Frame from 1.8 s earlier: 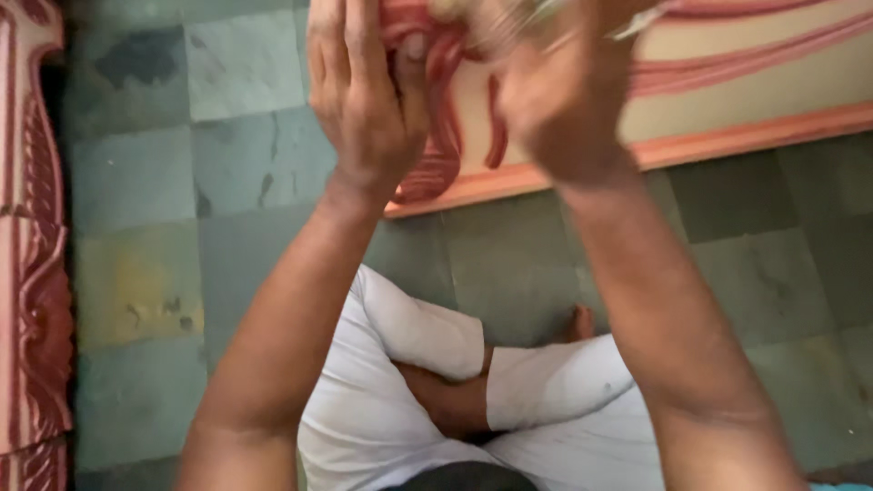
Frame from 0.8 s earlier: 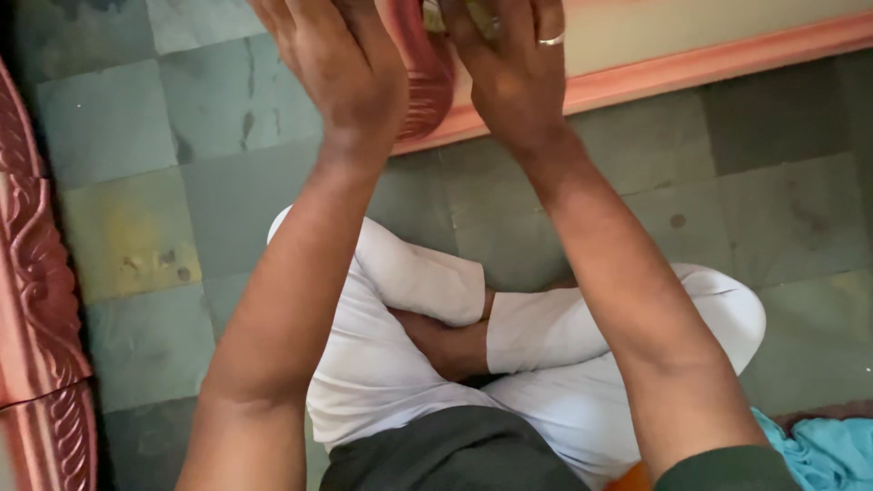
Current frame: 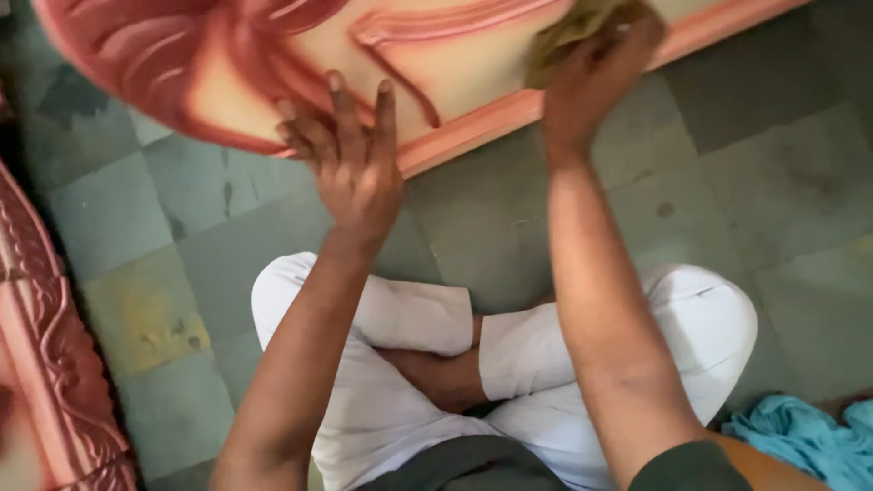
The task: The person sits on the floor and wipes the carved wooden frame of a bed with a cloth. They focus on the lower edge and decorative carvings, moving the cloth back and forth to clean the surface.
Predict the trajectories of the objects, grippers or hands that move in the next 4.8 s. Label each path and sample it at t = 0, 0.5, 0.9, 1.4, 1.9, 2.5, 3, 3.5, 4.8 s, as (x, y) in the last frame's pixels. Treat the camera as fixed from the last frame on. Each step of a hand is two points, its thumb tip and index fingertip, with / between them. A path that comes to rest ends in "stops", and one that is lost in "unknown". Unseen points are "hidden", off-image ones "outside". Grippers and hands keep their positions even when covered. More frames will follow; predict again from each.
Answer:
olive-yellow cleaning cloth: (573, 38) (545, 84) (498, 125) (434, 149) (556, 109) (453, 152) (477, 141) (460, 148) (429, 157)
left hand: (362, 127)/(383, 81) (420, 153)/(438, 123) (416, 202)/(428, 175) (427, 203)/(430, 195) (428, 204)/(435, 201) (420, 204)/(427, 169) (413, 204)/(413, 181) (424, 208)/(427, 205) (433, 222)/(432, 222)
right hand: (597, 33)/(619, 0) (559, 86)/(567, 67) (484, 140)/(502, 120) (445, 171)/(433, 152) (562, 97)/(563, 85) (455, 161)/(447, 143) (476, 152)/(468, 133) (466, 157)/(452, 131) (431, 180)/(415, 160)

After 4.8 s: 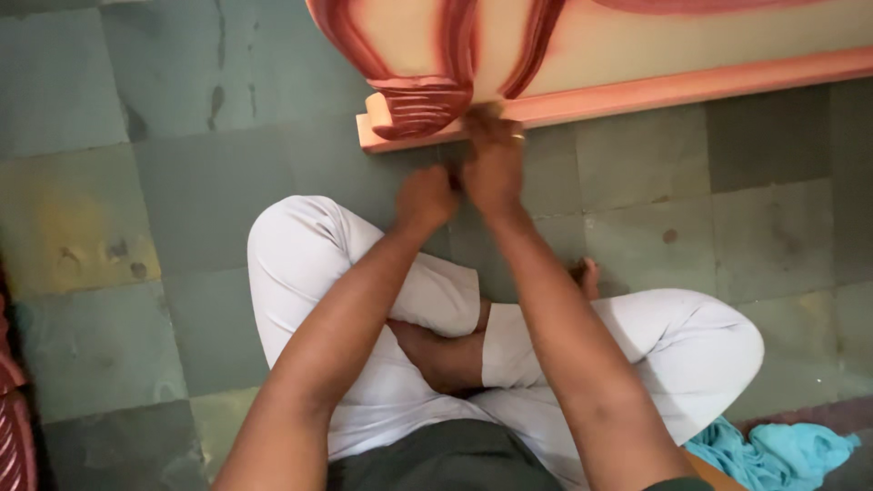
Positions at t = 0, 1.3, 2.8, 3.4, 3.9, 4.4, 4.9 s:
olive-yellow cleaning cloth: (480, 117) (520, 116) (450, 142) (447, 140) (443, 149) (421, 144) (418, 134)
left hand: (451, 186)/(447, 185) (449, 182)/(449, 180) (441, 159)/(443, 158) (451, 160)/(445, 137) (421, 141)/(420, 134) (368, 129)/(374, 127) (369, 118)/(358, 104)
right hand: (475, 143)/(464, 117) (516, 127)/(507, 106) (452, 151)/(457, 143) (459, 151)/(454, 137) (455, 157)/(454, 139) (470, 151)/(473, 124) (472, 147)/(473, 129)

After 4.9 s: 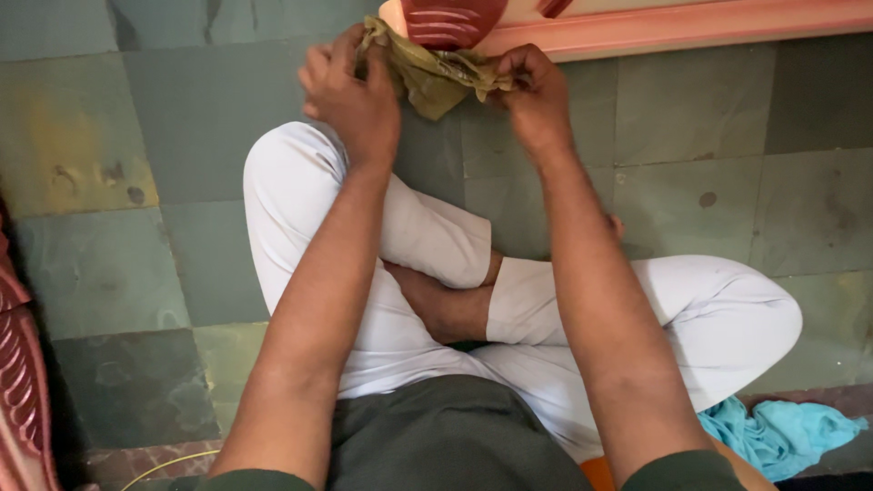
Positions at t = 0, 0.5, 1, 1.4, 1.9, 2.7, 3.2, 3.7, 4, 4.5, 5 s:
olive-yellow cleaning cloth: (434, 71) (351, 14) (380, 9) (375, 6) (405, 32) outside (452, 23) outside outside outside outside
left hand: (375, 47)/(363, 28) (397, 19)/outside (417, 49)/(407, 24) (436, 43)/outside (419, 88)/(411, 9) outside (468, 49)/(483, 14) outside outside unknown
right hand: (497, 92)/(500, 70) (486, 80)/(487, 51) (498, 69)/(499, 46) (494, 69)/(495, 55) (497, 67)/(497, 53) (503, 65)/(499, 53) (513, 60)/(507, 46) (517, 47)/(511, 49) (529, 40)/(547, 11) (651, 7)/(644, 3) (708, 19)/outside

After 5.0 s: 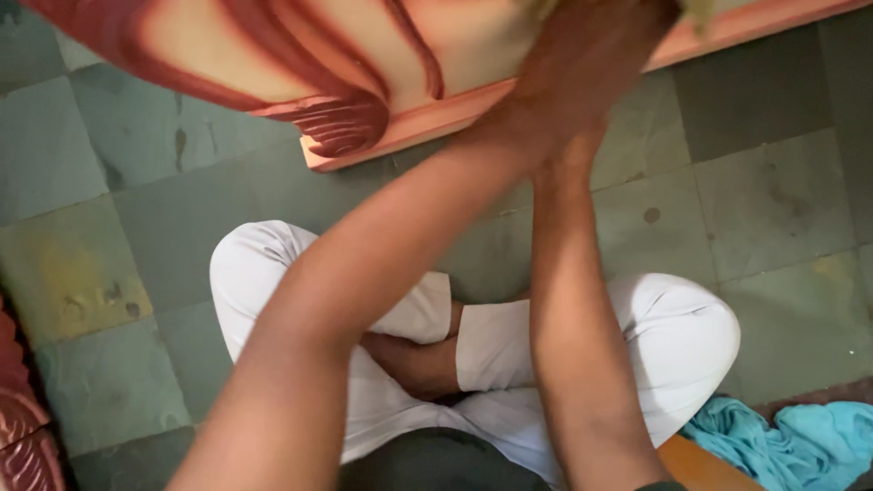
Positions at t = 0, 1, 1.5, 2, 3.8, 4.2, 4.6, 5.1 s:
olive-yellow cleaning cloth: (689, 11) hidden hidden (674, 18) (679, 13) (562, 54) (526, 64) (702, 36)
left hand: (637, 35)/(645, 22) (440, 57)/(457, 22) (445, 51)/(461, 27) (450, 39)/(455, 31) (401, 47)/(419, 36) (413, 53)/(431, 45) (415, 66)/(428, 65) (418, 76)/(430, 84)

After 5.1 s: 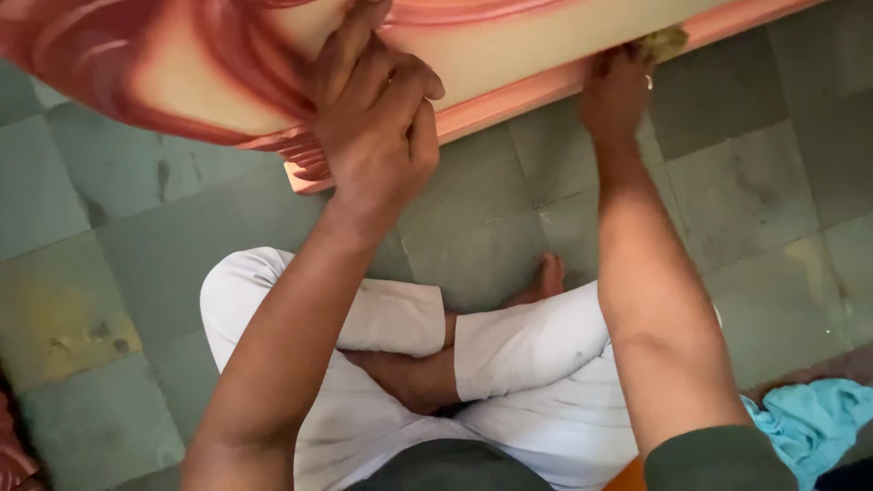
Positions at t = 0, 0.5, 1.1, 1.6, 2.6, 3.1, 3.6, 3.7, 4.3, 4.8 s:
olive-yellow cleaning cloth: (655, 46) (438, 124) (347, 177) (318, 69) hidden hidden hidden outside outside (614, 50)
left hand: (414, 84)/(425, 89) (407, 213)/(418, 208) (323, 173)/(340, 165) (330, 169)/(339, 174) (353, 192)/(353, 192) (360, 197)/(358, 199) (355, 193)/(353, 196) (352, 192)/(352, 195) (359, 198)/(361, 200) (456, 93)/(462, 46)
right hand: (605, 61)/(611, 48) (424, 147)/(426, 138) (366, 165)/(378, 158) (303, 116)/(317, 43) unknown

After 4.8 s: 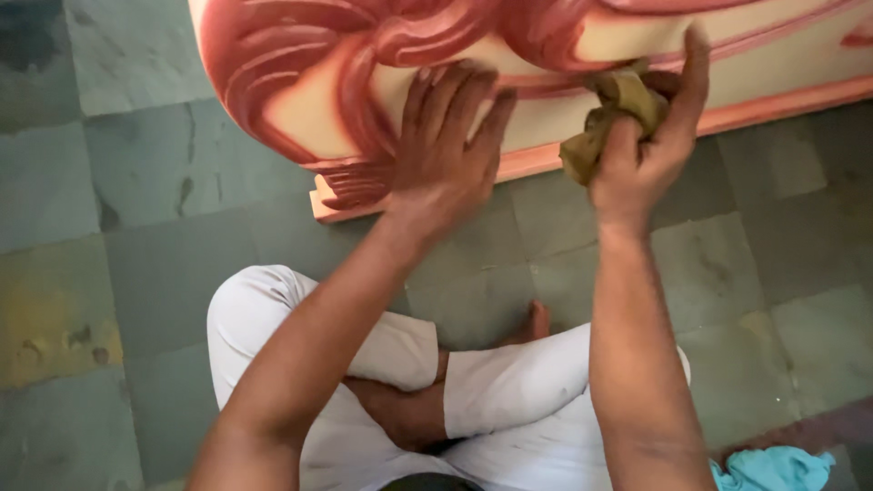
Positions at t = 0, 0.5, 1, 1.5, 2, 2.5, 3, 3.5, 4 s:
olive-yellow cleaning cloth: (611, 117) (623, 100) (549, 82) (596, 87) (557, 87) (566, 100) (502, 94) (591, 88) (598, 89)
left hand: (492, 135)/(504, 101) (505, 107)/(515, 86) (509, 110)/(514, 75) (512, 111)/(527, 75) (518, 107)/(533, 72) (491, 129)/(510, 89) (479, 116)/(497, 77) (527, 127)/(543, 83) (531, 125)/(549, 79)
right hand: (625, 127)/(674, 52) (616, 109)/(645, 65) (517, 133)/(526, 92) (588, 116)/(595, 69) (551, 129)/(554, 84) (578, 117)/(576, 82) (507, 144)/(505, 91) (584, 117)/(595, 70) (565, 124)/(600, 71)

